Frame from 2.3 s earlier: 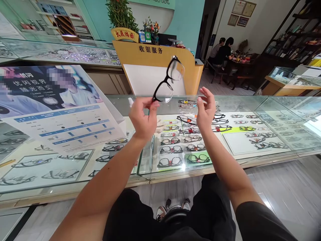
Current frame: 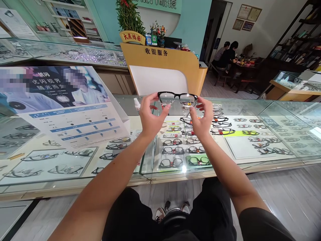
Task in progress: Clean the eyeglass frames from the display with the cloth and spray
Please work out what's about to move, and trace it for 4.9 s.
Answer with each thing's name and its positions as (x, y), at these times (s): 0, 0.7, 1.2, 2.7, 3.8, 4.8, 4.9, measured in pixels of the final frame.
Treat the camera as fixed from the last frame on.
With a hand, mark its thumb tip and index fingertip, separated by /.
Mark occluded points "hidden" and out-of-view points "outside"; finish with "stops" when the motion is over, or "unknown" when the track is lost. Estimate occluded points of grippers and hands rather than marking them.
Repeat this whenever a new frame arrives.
black half-rim eyeglasses: (178, 99) (176, 101) (176, 101) (176, 99) (175, 101) (170, 98) (170, 99)
right hand: (192, 107)/(196, 97) (185, 109)/(193, 99) (184, 109)/(192, 101) (186, 109)/(193, 96) (184, 110)/(190, 99) (180, 115)/(187, 95) (180, 115)/(187, 96)

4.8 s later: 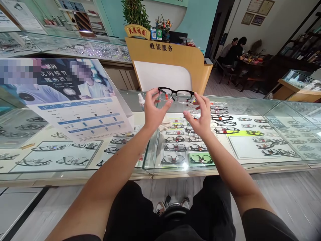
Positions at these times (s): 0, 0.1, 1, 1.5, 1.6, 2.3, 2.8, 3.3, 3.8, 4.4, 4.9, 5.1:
black half-rim eyeglasses: (175, 94) (175, 95) (179, 99) (179, 98) (179, 98) (180, 100) (180, 100) (183, 107) (182, 108) (182, 103) (178, 104) (175, 105)
left hand: (172, 101)/(159, 90) (172, 101)/(158, 91) (174, 105)/(159, 89) (175, 106)/(161, 88) (176, 106)/(161, 89) (177, 107)/(164, 90) (177, 106)/(166, 88) (180, 112)/(177, 94) (182, 114)/(176, 93) (184, 113)/(184, 112) (175, 106)/(176, 106) (172, 105)/(173, 105)
right hand: (184, 112)/(192, 91) (184, 112)/(192, 93) (199, 100)/(199, 94) (198, 100)/(195, 97) (198, 101)/(194, 97) (198, 101)/(191, 102) (200, 102)/(195, 100) (187, 108)/(186, 109) (184, 112)/(182, 115) (186, 109)/(184, 109) (180, 114)/(177, 114) (176, 118)/(180, 125)

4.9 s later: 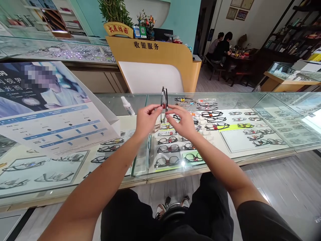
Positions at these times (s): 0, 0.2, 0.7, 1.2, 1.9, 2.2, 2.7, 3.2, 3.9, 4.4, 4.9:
black half-rim eyeglasses: (164, 104) (162, 106) (183, 105) (191, 108) (188, 110) (188, 110) (185, 108) (185, 108) hidden hidden hidden
thin metal eyeglasses with teal tag: (185, 103) (185, 103) (185, 103) (185, 103) (185, 103) (185, 103) (184, 102) (183, 100) (162, 106) (170, 107) (170, 107)
left hand: (162, 108)/(163, 107) (159, 107)/(160, 106) (178, 104)/(178, 105) (185, 106)/(184, 106) (184, 108)/(183, 109) (184, 108)/(183, 109) (184, 104)/(183, 104) (182, 102)/(181, 102) (165, 105)/(163, 106) (169, 108)/(168, 109) (167, 107)/(167, 110)
right hand: (167, 116)/(164, 116) (163, 120)/(169, 127) (160, 159)/(174, 144) (162, 162)/(175, 150) (162, 161)/(175, 148) (162, 163)/(174, 149) (158, 163)/(175, 146) (160, 145)/(177, 135) (184, 103)/(187, 120) (170, 111)/(172, 113) (174, 108)/(178, 111)

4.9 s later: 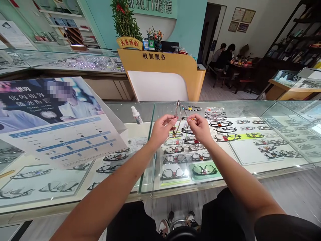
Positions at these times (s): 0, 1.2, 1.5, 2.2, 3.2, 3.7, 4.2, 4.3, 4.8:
thin metal eyeglasses with teal tag: (179, 116) (181, 119) (181, 119) (160, 106) (185, 117) (185, 116) (185, 114) (185, 114) (177, 121)
small white spray bottle: (137, 116) (137, 116) (137, 116) (137, 116) (137, 116) (137, 116) (144, 113) (150, 111) (163, 122)
left hand: (179, 118)/(177, 119) (179, 120)/(178, 121) (179, 120)/(177, 121) (163, 108)/(161, 111) (167, 116)/(162, 111) (142, 114)/(128, 106) (150, 111)/(147, 110) (154, 108)/(154, 111) (160, 107)/(166, 123)
right hand: (186, 118)/(188, 121) (182, 127)/(181, 116) (183, 125)/(182, 117) (184, 122)/(186, 121) (181, 127)/(179, 118) (182, 127)/(179, 118) (183, 125)/(179, 116) (182, 125)/(178, 117) (179, 129)/(172, 125)

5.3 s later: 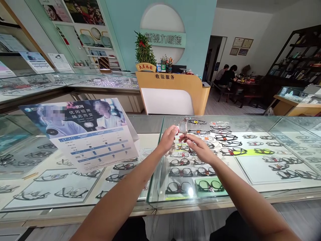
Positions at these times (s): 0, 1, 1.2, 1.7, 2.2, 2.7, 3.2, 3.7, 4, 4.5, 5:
thin metal eyeglasses with teal tag: (186, 132) (193, 128) (194, 127) (195, 127) (196, 127) (195, 127) (193, 128) (189, 130) (187, 132) (186, 132) (184, 134)
small white spray bottle: (175, 133) (176, 133) (164, 126) (150, 128) stops
beige cleaning cloth: (170, 147) (170, 147) (170, 147) (170, 147) (170, 147) (172, 141) (177, 128) (175, 127) (176, 130) (178, 128) (180, 131)
left hand: (178, 126)/(178, 134) (181, 129)/(178, 134) (169, 126)/(166, 125) (155, 128)/(152, 125) (171, 132)/(171, 130) (169, 134)/(168, 136) (176, 127)/(175, 124) (176, 128)/(176, 122) (179, 129)/(177, 125) (174, 122)/(178, 124) (180, 127)/(178, 128)
right hand: (186, 141)/(179, 139) (195, 130)/(187, 129) (196, 129)/(188, 128) (198, 128)/(190, 127) (199, 128)/(190, 127) (199, 128)/(191, 127) (196, 130)/(188, 130) (193, 133)/(185, 133) (192, 136)/(183, 136) (191, 136)/(182, 136) (189, 140)/(179, 141)

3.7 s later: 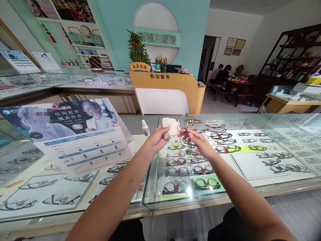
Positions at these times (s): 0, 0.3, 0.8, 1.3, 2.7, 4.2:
thin metal eyeglasses with teal tag: (184, 129) (181, 131) (181, 131) (179, 133) (181, 137) (182, 139)
beige cleaning cloth: (170, 127) (171, 129) (173, 128) (175, 130) (175, 134) (176, 133)
left hand: (171, 128)/(171, 122) (174, 128)/(173, 125) (168, 121)/(173, 124) (174, 126)/(173, 127) (181, 131)/(178, 133) (183, 134)/(180, 132)
right hand: (188, 132)/(180, 133) (186, 135)/(178, 136) (186, 135)/(177, 136) (184, 140)/(174, 141) (181, 145)/(175, 149) (182, 143)/(177, 149)

